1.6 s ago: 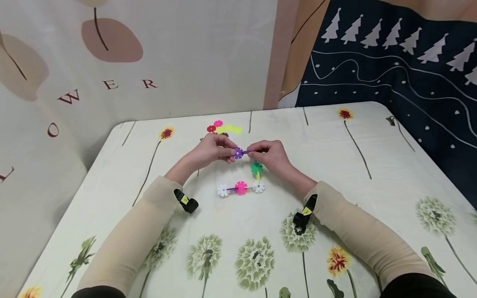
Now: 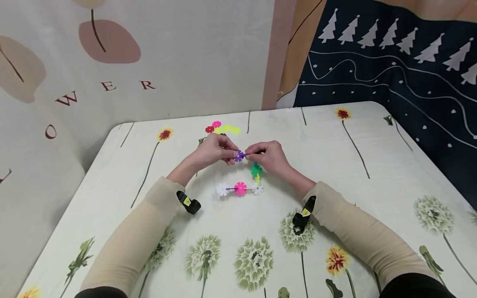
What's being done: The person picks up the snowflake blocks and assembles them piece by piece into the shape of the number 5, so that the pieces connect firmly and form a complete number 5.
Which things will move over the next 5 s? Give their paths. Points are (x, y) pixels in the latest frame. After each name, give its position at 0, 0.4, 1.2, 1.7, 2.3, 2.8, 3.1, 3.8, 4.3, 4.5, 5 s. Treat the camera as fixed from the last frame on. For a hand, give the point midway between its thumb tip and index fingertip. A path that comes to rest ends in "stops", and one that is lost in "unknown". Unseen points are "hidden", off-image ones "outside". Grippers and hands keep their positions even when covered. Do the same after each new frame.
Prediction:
red snowflake block: hidden hidden (213, 136) (213, 136) (213, 136) (213, 136) (213, 135) (210, 141) (216, 150) (221, 151) (230, 153)
left hand: (231, 154) (230, 152) (227, 154) (209, 145) (202, 136) (204, 136) (206, 135) (205, 142) (210, 151) (214, 150) (223, 150)

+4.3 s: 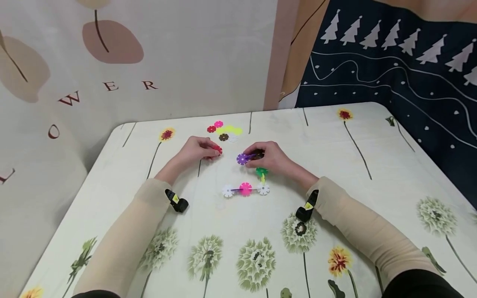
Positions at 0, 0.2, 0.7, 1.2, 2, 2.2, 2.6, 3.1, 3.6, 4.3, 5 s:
red snowflake block: (218, 150) (223, 152) (232, 153) (233, 153) (234, 156) stops
left hand: (212, 151) (216, 150) (225, 151) (227, 150) (226, 155) stops

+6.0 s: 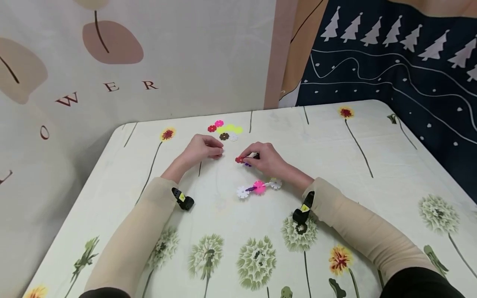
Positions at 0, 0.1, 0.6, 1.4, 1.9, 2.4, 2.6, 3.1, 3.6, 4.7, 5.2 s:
brown snowflake block: (224, 137) (224, 137) (225, 135) (222, 148) (223, 155) (230, 157) (235, 156) stops
left hand: (217, 149) (215, 144) (217, 135) (215, 147) (215, 153) (224, 154) (227, 154) stops

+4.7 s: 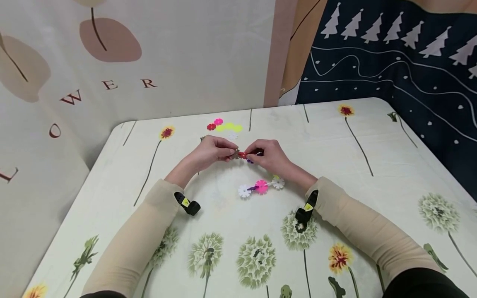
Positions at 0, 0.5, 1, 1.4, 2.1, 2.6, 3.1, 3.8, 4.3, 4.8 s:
multicolored snowflake block assembly: (265, 175) (265, 175) (265, 175) (266, 176) (268, 177) (275, 175) (278, 167) (280, 168) (278, 172) (276, 171)
red snowflake block: (242, 155) (242, 155) (247, 156) (249, 157) (249, 159) (253, 159) (253, 161) (251, 159) stops
brown snowflake block: (236, 154) (236, 155) (240, 156) (243, 156) (241, 159) (245, 161) (245, 163) (243, 161) stops
red snowflake block: (211, 127) (211, 127) (211, 127) (211, 127) (211, 127) (211, 127) (211, 127) (212, 128) (207, 144) (219, 156)
left hand: (229, 150) (229, 151) (231, 153) (232, 154) (229, 154) (205, 141) (202, 129) (204, 128) (201, 144) (210, 154)

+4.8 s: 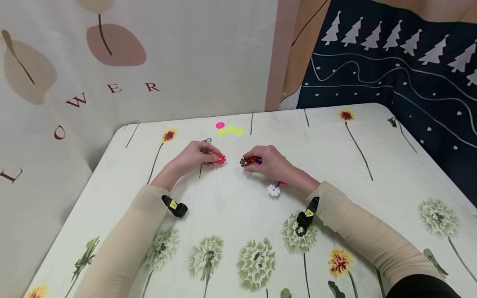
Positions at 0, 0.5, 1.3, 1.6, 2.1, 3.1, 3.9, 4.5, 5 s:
multicolored snowflake block assembly: (277, 175) (278, 175) (280, 174) (280, 175) (280, 174) (282, 168) (283, 161) (282, 155) (284, 155)
red snowflake block: (221, 159) (234, 160) (236, 161) (237, 161) (236, 163) (238, 165) (242, 167) stops
left hand: (212, 157) (224, 160) (227, 160) (227, 160) (226, 162) (227, 164) (224, 152) (228, 139) (226, 147)

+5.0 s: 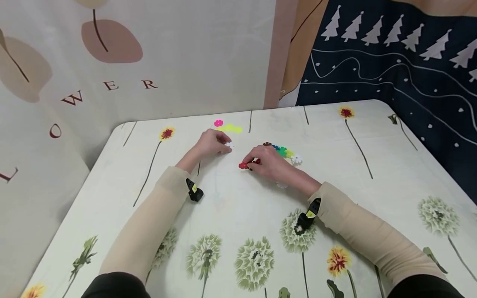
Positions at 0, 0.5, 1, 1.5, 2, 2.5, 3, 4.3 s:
multicolored snowflake block assembly: (282, 153) (283, 153) (284, 152) (284, 153) (280, 152) (281, 150) (282, 148) (275, 143)
red snowflake block: (243, 166) (243, 164) (244, 162) (244, 163) (242, 162) (243, 159) (246, 156) (252, 163)
white snowflake block: (229, 146) (227, 159) (233, 162) (235, 163) (233, 163) (236, 160) (238, 156) (245, 166)
left hand: (225, 145) (221, 157) (225, 159) (228, 160) (226, 159) (228, 156) (230, 153) (211, 137)

